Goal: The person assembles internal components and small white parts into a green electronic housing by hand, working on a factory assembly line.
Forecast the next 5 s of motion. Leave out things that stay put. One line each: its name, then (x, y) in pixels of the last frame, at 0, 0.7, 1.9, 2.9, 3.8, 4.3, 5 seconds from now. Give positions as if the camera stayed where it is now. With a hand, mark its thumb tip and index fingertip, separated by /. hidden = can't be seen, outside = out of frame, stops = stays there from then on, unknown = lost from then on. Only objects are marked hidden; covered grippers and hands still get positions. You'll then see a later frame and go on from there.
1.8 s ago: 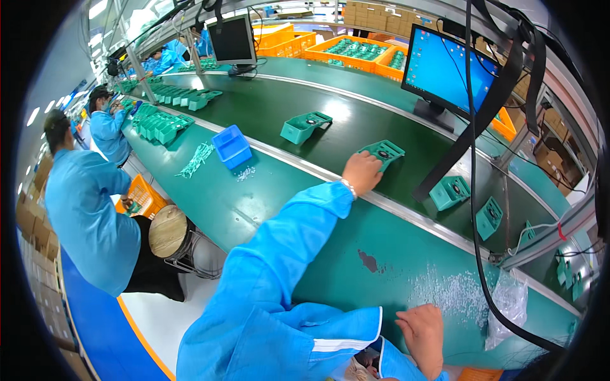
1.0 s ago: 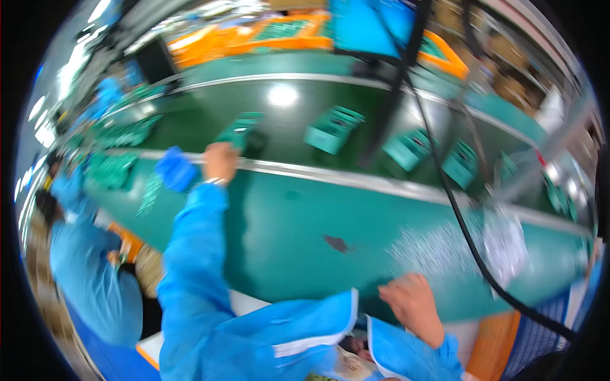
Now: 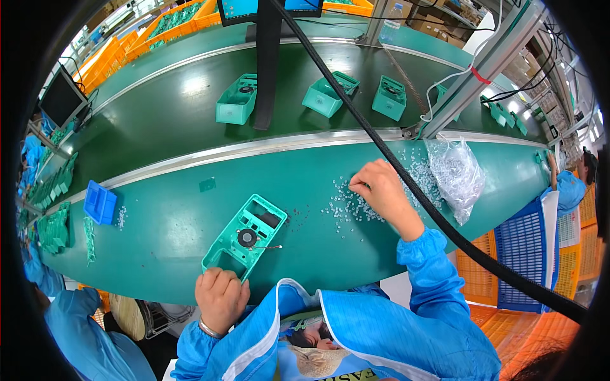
green plastic housing with speaker: (245, 238) (245, 239) (249, 260) (251, 254) (257, 249) (255, 246) (253, 245)
left hand: (245, 285)/(237, 286) (245, 285)/(237, 288) (256, 298)/(251, 298) (269, 287)/(262, 285) (260, 293)/(254, 293) (252, 293)/(244, 293) (251, 290)/(242, 290)
right hand: (355, 187)/(357, 183) (360, 189)/(358, 188) (262, 222)/(258, 221) (274, 224)/(262, 218) (308, 222)/(292, 212) (364, 179)/(363, 175) (343, 179)/(344, 177)

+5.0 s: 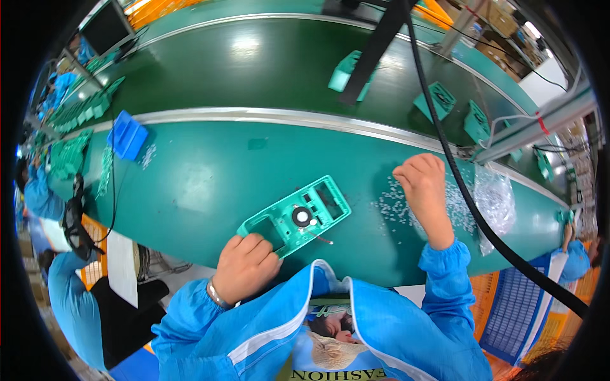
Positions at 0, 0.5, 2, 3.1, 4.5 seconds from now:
right hand: (397, 177)/(399, 176) (313, 242)/(310, 237) (313, 237)/(312, 235) stops

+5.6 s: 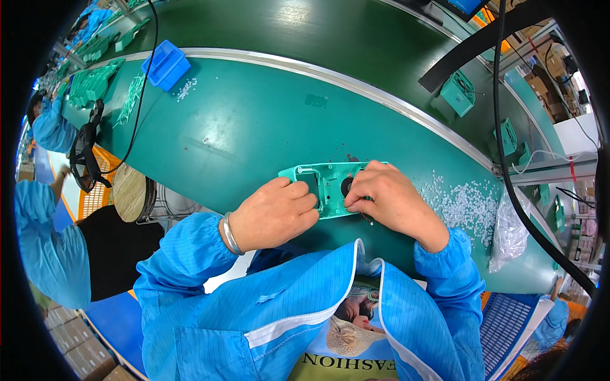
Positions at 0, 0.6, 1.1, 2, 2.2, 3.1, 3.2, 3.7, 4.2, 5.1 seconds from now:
green plastic housing with speaker: (334, 190) (333, 190) (331, 190) (333, 191) (338, 189) (442, 71) (453, 80) (457, 83) stops
left hand: (304, 224)/(298, 221) (304, 225)/(298, 221) (303, 223)/(298, 221) (305, 221)/(298, 220) (301, 219)/(295, 217) (404, 79)/(399, 74) (414, 87)/(412, 81) (394, 112)/(406, 97) (359, 127)/(361, 121) (374, 128)/(373, 129)
right hand: (352, 208)/(351, 204) (353, 208)/(352, 205) (354, 210)/(353, 206) (352, 208)/(349, 206) (344, 205)/(342, 201) (456, 246)/(460, 242) (456, 248)/(460, 244) (458, 243)/(461, 239) (449, 241)/(450, 241) (354, 200)/(337, 191)

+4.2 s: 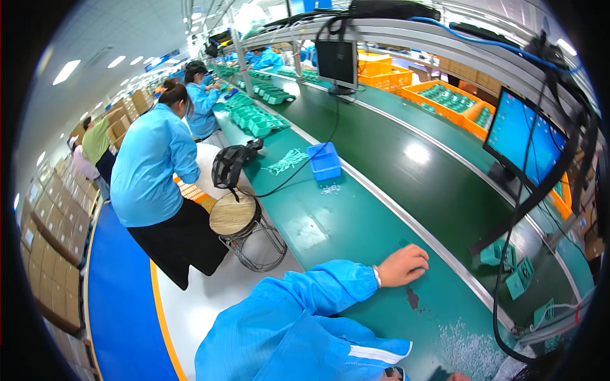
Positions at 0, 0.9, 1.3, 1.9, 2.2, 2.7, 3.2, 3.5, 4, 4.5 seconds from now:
left hand: (422, 272)/(425, 269) (432, 277)/(431, 278) (432, 283)/(430, 285) (334, 183)/(336, 181) (287, 143)/(285, 140) (289, 140)/(289, 139) (289, 163)/(288, 163) (280, 162)/(281, 161) (272, 149)/(271, 150) (245, 133)/(240, 128)
right hand: (450, 378)/(450, 377) (393, 323)/(386, 312) (384, 332)/(385, 318) (380, 336)/(382, 322) (378, 322)/(379, 308) (374, 324)/(376, 311) (379, 335)/(380, 321) (375, 341)/(382, 319) (364, 336)/(372, 322) (355, 316)/(361, 304)

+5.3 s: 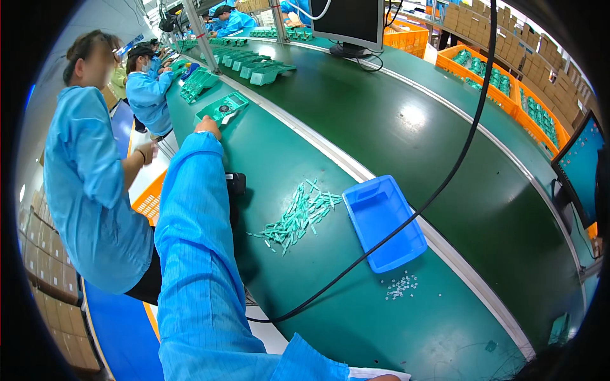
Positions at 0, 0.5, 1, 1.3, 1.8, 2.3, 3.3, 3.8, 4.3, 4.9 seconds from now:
green plastic housing with speaker: (223, 110) (244, 104) outside (449, 380) (450, 372) outside stops
thin green plastic stick: hidden hidden hidden hidden hidden (319, 184) outside outside (467, 379) (474, 356)
left hand: (219, 133)/(218, 124) (233, 117)/(234, 109) outside outside (308, 209)/(312, 201) (316, 191)/(313, 192) outside outside (455, 380)/(457, 375) (463, 356)/(469, 351)
right hand: outside outside outside/(437, 361) (451, 363)/(470, 326) (467, 358)/(472, 338) outside/(492, 378) outside outside outside (478, 362)/(484, 362)

